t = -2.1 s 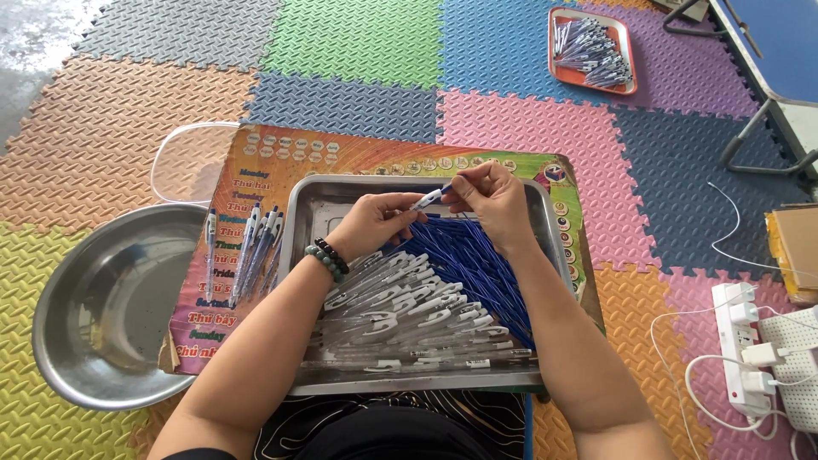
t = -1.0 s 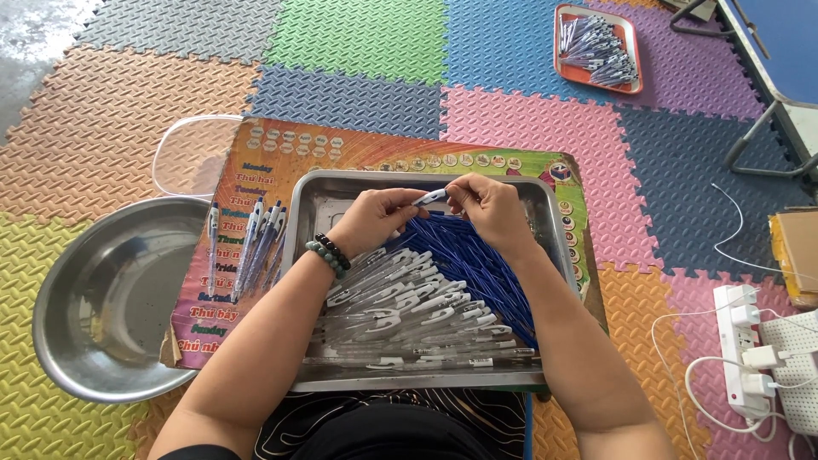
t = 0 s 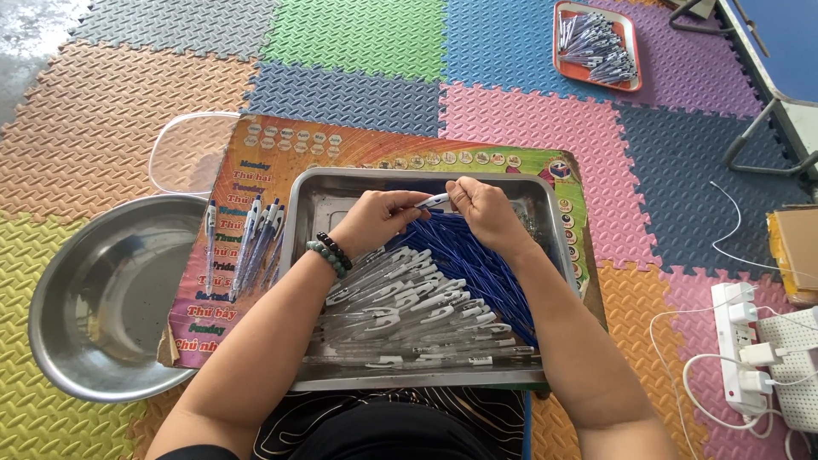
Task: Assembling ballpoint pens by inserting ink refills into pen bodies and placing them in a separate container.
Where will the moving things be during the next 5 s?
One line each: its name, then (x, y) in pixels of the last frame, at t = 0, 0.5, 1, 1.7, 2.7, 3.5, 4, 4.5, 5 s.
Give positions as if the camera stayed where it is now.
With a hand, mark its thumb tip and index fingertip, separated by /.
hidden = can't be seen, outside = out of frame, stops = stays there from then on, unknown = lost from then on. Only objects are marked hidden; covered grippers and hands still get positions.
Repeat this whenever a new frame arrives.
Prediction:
clear pen with white clip: (426, 203) (426, 205) (422, 199) (279, 159) (253, 217) hidden hidden hidden hidden
clear pen body with white clip: hidden hidden hidden hidden hidden (370, 211) (422, 199) (426, 204) (425, 205)
left hand: (414, 214)/(429, 196) (417, 215)/(431, 198) (411, 211)/(424, 192) (276, 173)/(277, 161) (252, 207)/(245, 199) (347, 224)/(349, 217) (418, 182)/(420, 173) (420, 208)/(426, 194) (419, 205)/(426, 192)
right hand: (447, 184)/(457, 213) (448, 183)/(458, 217) (463, 178)/(463, 202) (521, 199)/(507, 205) (500, 208)/(493, 199) (480, 186)/(480, 177) (458, 180)/(465, 171) (448, 183)/(459, 177) (438, 191)/(448, 188)

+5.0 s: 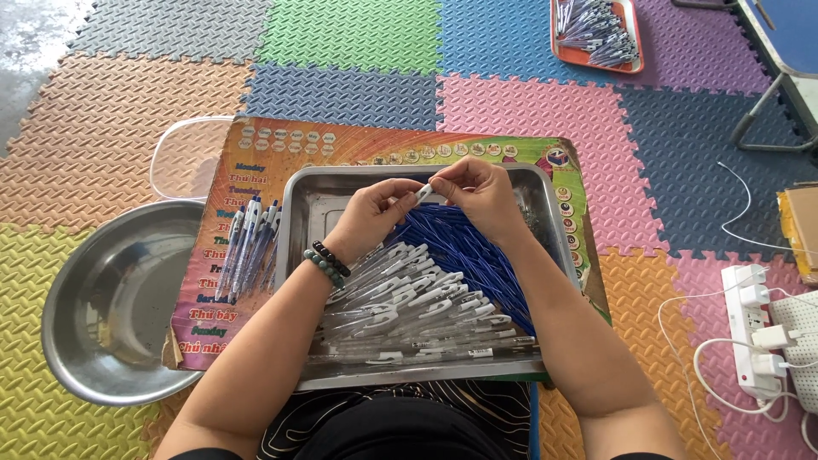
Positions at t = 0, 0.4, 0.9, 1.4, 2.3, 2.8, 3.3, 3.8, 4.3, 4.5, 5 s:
clear pen body with white clip: (417, 198) (417, 198) (418, 197) (414, 194) (407, 193) (416, 198) (405, 189) (403, 188) (408, 191) (408, 193) (417, 196)
left hand: (411, 198)/(418, 185) (412, 198)/(419, 186) (412, 196)/(419, 186) (409, 193)/(415, 182) (401, 184)/(412, 173) (409, 194)/(422, 184) (398, 181)/(411, 170) (394, 180)/(407, 170) (398, 187)/(411, 176) (400, 188)/(413, 179) (408, 193)/(423, 184)
right hand: (429, 182)/(439, 180) (429, 180)/(437, 180) (432, 176)/(441, 181) (435, 176)/(439, 180) (506, 130)/(515, 127) (497, 135)/(504, 134) (432, 191)/(431, 189) (434, 197)/(435, 192) (442, 170)/(443, 167) (445, 171)/(445, 169) (455, 161)/(456, 158)

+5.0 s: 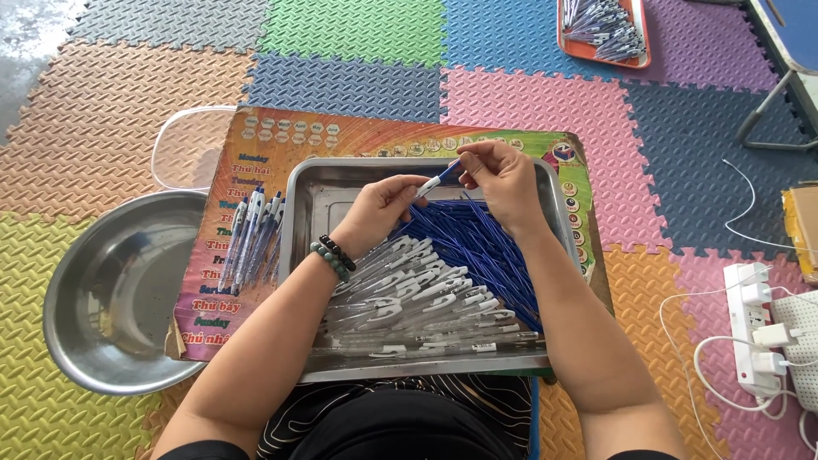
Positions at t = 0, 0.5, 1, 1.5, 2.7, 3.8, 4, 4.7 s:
clear pen body with white clip: (421, 192) (420, 192) (419, 191) (421, 192) (398, 179) hidden hidden hidden
left hand: (412, 188)/(427, 179) (412, 189)/(427, 180) (411, 187)/(424, 179) (411, 191)/(423, 183) (394, 171)/(404, 161) (302, 196)/(304, 193) (357, 254)/(355, 247) (414, 208)/(416, 190)
right hand: (459, 156)/(461, 153) (455, 159)/(457, 160) (450, 171)/(447, 168) (440, 180)/(441, 184) (507, 188)/(502, 188) (504, 184)/(502, 183) (501, 179)/(496, 175) (449, 167)/(454, 161)

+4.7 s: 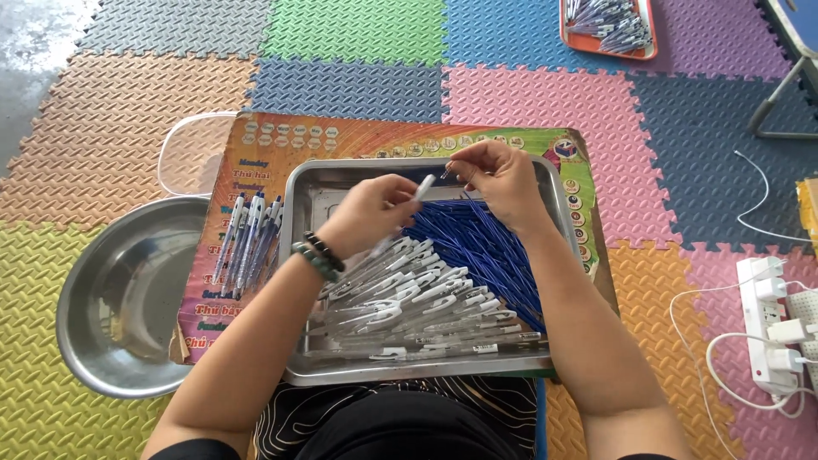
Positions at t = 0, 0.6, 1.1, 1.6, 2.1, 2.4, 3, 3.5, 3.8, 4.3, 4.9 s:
blue ink refill: hidden hidden hidden hidden hidden hidden (466, 159) (467, 160) (443, 176) hidden hidden
left hand: (414, 208)/(417, 190) (413, 206)/(420, 189) (407, 202)/(416, 187) (400, 186)/(408, 167) (410, 200)/(418, 181) (411, 203)/(419, 183) (415, 207)/(424, 188) (416, 208)/(426, 189) (415, 207)/(425, 187) (404, 188)/(409, 166) (409, 194)/(413, 172)
right hand: (448, 166)/(453, 160) (430, 181)/(437, 174) (468, 200)/(471, 195) (470, 207)/(468, 205) (438, 179)/(439, 174) (436, 179)/(435, 173) (511, 121)/(511, 120) (509, 124)/(509, 122) (465, 143)/(462, 144) (433, 206)/(437, 205) (443, 176)/(442, 149)

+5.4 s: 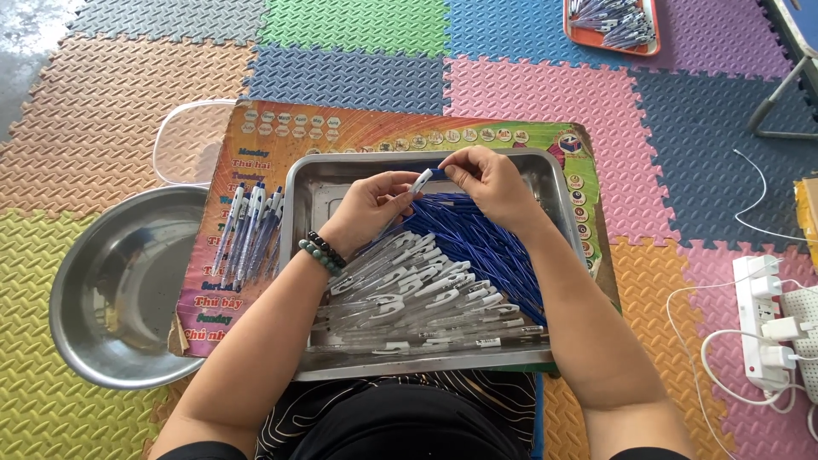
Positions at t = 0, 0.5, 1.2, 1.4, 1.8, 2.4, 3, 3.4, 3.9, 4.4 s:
right hand: (443, 171)/(443, 170) (443, 169)/(458, 166) (453, 163)/(456, 159) (452, 170)/(454, 163) (444, 179)/(447, 173) (439, 187)/(441, 187) (437, 186)/(440, 190) (435, 185)/(444, 195) (438, 179)/(448, 202) (437, 170)/(454, 211)

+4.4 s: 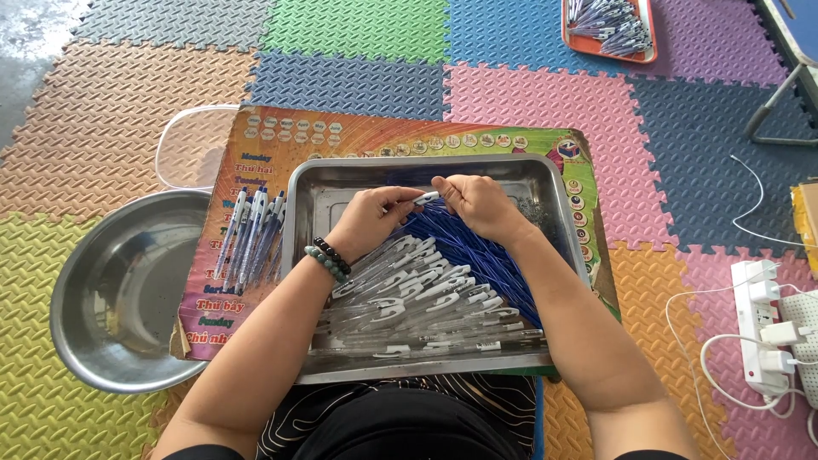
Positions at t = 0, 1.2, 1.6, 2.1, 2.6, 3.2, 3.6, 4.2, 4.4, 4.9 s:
clear pen body with white clip: (419, 201) (414, 195) (414, 198) (414, 199) (415, 199) (409, 192) (322, 143) (253, 222) (254, 217) hidden
left hand: (406, 206)/(418, 195) (405, 207)/(417, 189) (401, 214)/(414, 192) (402, 213)/(413, 194) (403, 212)/(415, 193) (405, 205)/(411, 182) (326, 158)/(326, 137) (257, 223)/(246, 214) (265, 214)/(252, 201) (376, 225)/(374, 220)
right hand: (436, 175)/(453, 215) (442, 187)/(443, 184) (441, 183)/(440, 185) (441, 183)/(447, 195) (443, 179)/(449, 203) (465, 158)/(462, 175) (500, 184)/(496, 184) (495, 184)/(497, 184) (488, 187)/(483, 181) (474, 191)/(471, 186)

